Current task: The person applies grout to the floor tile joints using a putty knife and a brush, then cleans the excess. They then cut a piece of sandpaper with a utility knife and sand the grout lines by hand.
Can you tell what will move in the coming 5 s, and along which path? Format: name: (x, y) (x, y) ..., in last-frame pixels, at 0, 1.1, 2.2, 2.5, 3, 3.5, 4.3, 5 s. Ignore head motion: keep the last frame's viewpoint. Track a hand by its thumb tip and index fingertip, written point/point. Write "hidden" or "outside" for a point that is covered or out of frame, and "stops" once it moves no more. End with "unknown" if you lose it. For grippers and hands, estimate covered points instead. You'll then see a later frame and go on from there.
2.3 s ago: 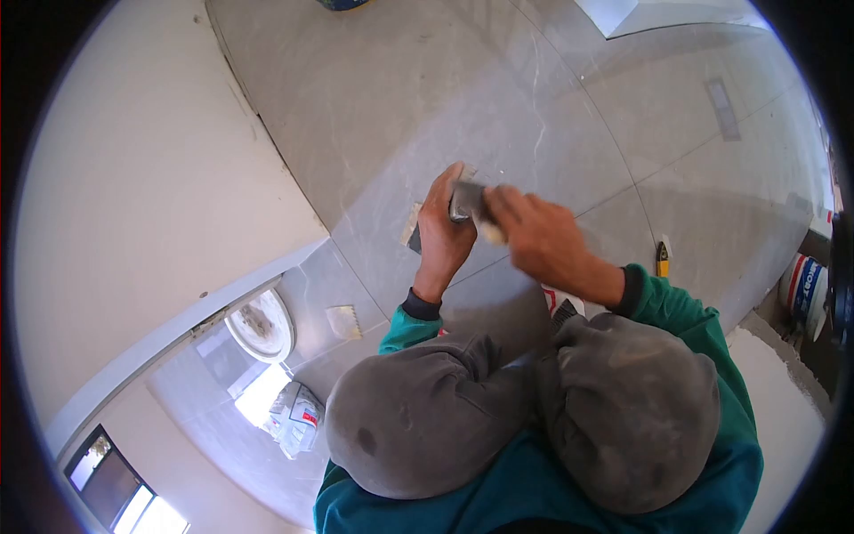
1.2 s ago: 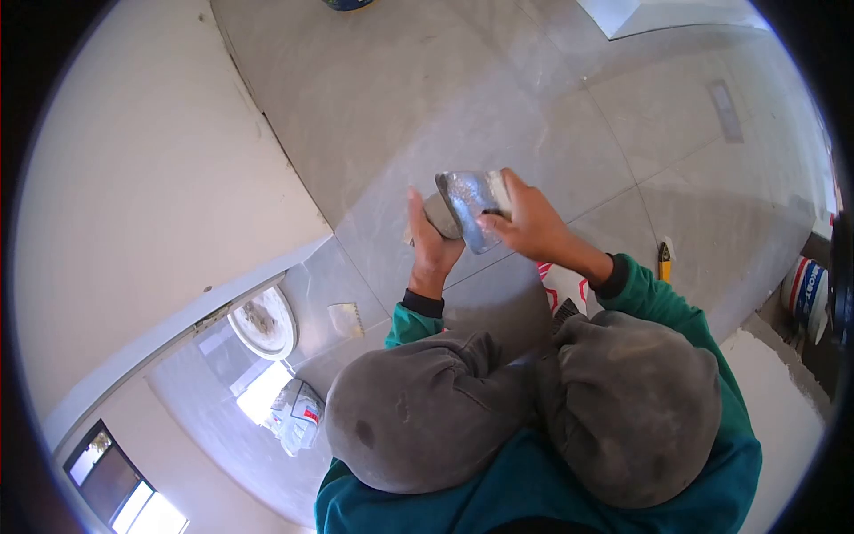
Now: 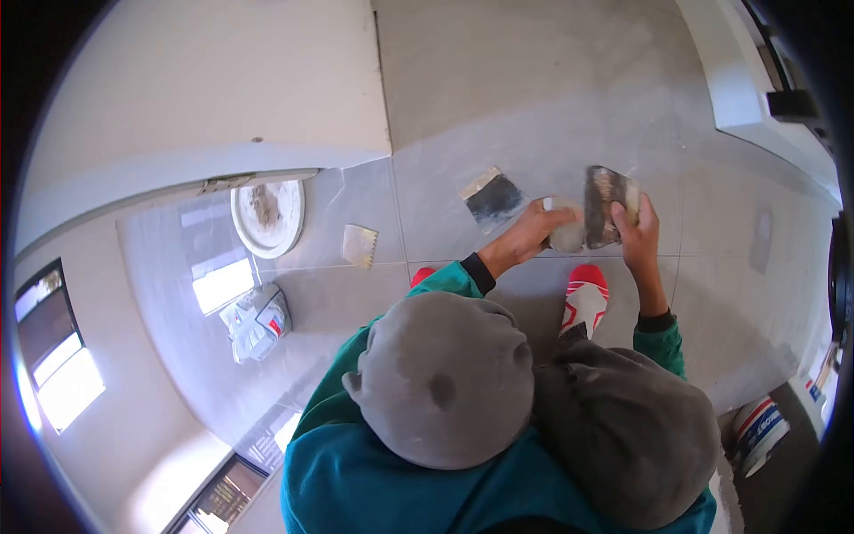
wide worn metal putty knife: (610, 206) (640, 211) (661, 221) (662, 220) (637, 189) (537, 213) (482, 248) (378, 234)
small rounded metal scraper: (564, 227) hidden hidden hidden hidden (355, 268) stops
white plastic bucket with sponge inside: outside outside outside outside (426, 256) (327, 362) hidden hidden
yellow-handled paint brush: (679, 339) (679, 339) (679, 339) (679, 339) (679, 339) (679, 339) (679, 339) (629, 275)
left hand: (569, 200)/(581, 214) (397, 226)/(359, 185) outside outside (402, 325)/(407, 325) (338, 400)/(328, 405) (485, 257)/(480, 239) (359, 229)/(369, 220)
right hand: (617, 205)/(622, 194) (652, 206)/(646, 210) (674, 216)/(663, 218) (673, 217)/(662, 221) (653, 183)/(643, 176) (558, 189)/(552, 202) (573, 271)/(575, 270) (602, 277)/(613, 265)

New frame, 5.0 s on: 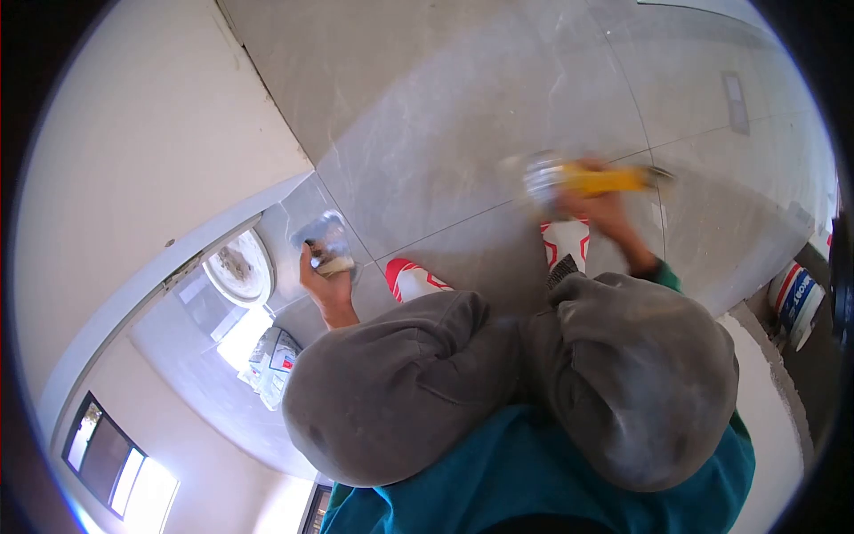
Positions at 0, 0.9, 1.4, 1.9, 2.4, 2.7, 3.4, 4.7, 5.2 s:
wide worn metal putty knife: (324, 244) (391, 242) (404, 246) (541, 160) (485, 209) (537, 187) (397, 300) (372, 335) (386, 276)
yellow-handled paint brush: (587, 180) (549, 109) (550, 185) (672, 166) (710, 224) (702, 205) (705, 113) (362, 61) (391, 53)
left hand: (304, 249)/(310, 235) (372, 237)/(379, 234) (404, 240)/(403, 240) (539, 160)/(527, 147) (474, 211)/(486, 195) (520, 192)/(533, 178) (389, 297)/(372, 287) (353, 341)/(332, 328) (368, 274)/(354, 262)
right hand: (559, 193)/(567, 176) (523, 114)/(522, 94) (542, 207)/(532, 179) (658, 170)/(662, 140) (695, 223)/(704, 196) (687, 203)/(694, 173) (694, 113)/(697, 90) (354, 72)/(359, 65) (374, 67)/(365, 40)

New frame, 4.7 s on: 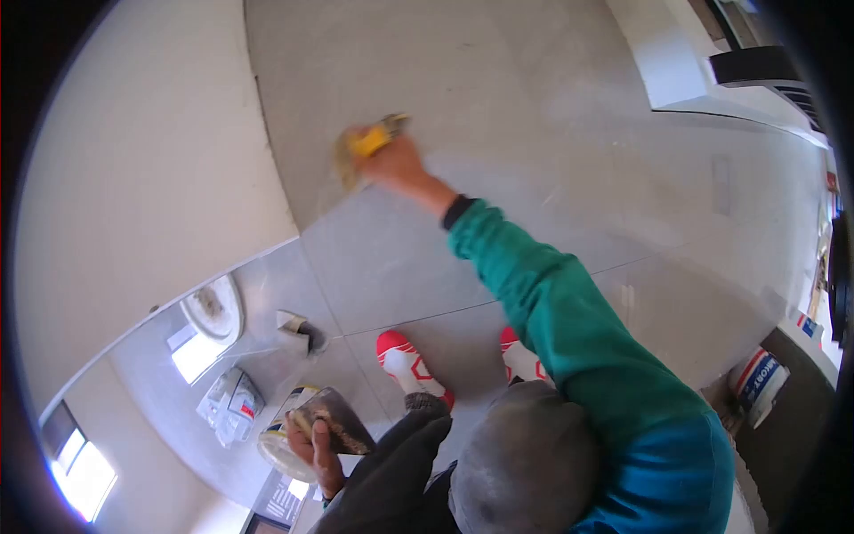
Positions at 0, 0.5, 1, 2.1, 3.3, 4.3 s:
wide worn metal putty knife: (331, 421) (352, 382) (373, 365) (418, 377) (384, 340) (371, 324)
yellow-handled paint brush: (367, 143) (396, 156) (713, 223) (731, 368) (588, 473) (685, 426)
left hand: (314, 425)/(294, 404) (337, 381)/(325, 362) (361, 358)/(356, 346) (413, 370)/(404, 351) (380, 333)/(367, 296) (366, 318)/(351, 286)
right hand: (356, 155)/(363, 146) (376, 168)/(374, 135) (699, 216)/(709, 211) (720, 367)/(734, 359) (593, 460)/(592, 459) (683, 416)/(677, 416)

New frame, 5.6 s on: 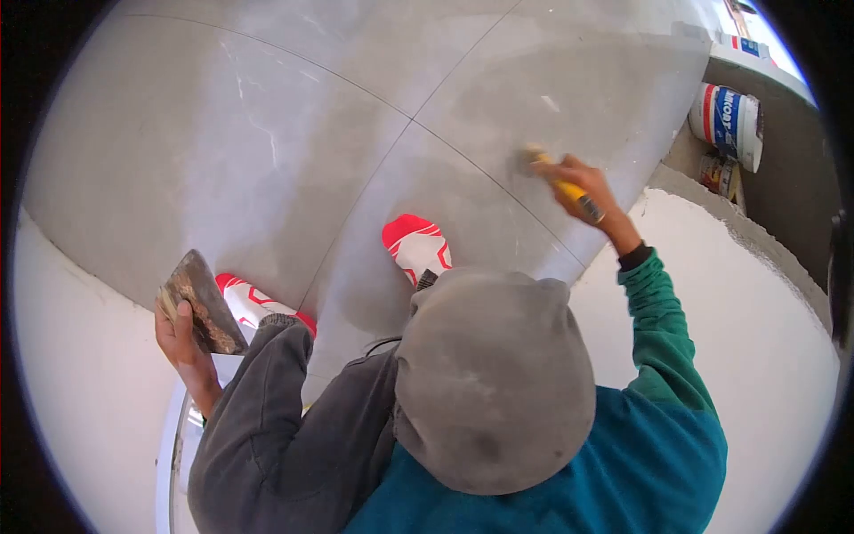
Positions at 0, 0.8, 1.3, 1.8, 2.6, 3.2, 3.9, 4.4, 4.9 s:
wide worn metal putty knife: (203, 303) (201, 297) (221, 284) (222, 279) (196, 301) (193, 302) (191, 299) (112, 294) (89, 301)
yellow-handled paint brush: (558, 180) (442, 183) (336, 125) (170, 13) (68, 203) (71, 281) (84, 273) (66, 220) (52, 242)
left hand: (179, 300)/(179, 285) (180, 293)/(182, 279) (212, 277)/(209, 281) (220, 283)/(215, 284) (191, 306)/(197, 300) (188, 309)/(198, 307) (186, 304)/(193, 304) (121, 292)/(109, 292) (90, 294)/(87, 299)
right hand: (555, 195)/(535, 174) (441, 195)/(416, 168) (351, 135)/(325, 114) (169, 27)/(149, 18) (67, 223)/(71, 198) (76, 307)/(72, 280) (85, 291)/(77, 273) (68, 236)/(64, 224) (56, 257)/(50, 248)

